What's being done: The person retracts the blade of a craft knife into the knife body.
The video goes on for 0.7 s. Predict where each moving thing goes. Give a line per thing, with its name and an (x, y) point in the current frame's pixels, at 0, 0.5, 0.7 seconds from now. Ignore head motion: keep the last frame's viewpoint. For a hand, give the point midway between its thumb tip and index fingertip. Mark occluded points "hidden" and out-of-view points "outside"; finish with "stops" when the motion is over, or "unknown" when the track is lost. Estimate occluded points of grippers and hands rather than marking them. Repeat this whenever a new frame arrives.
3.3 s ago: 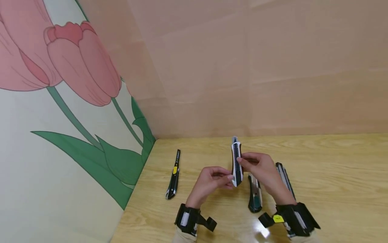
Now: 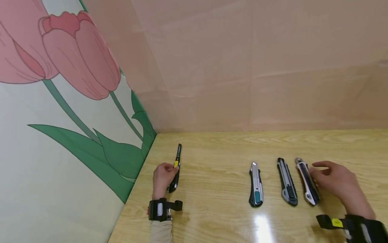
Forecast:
right hand: (323, 168) (318, 158) (307, 156)

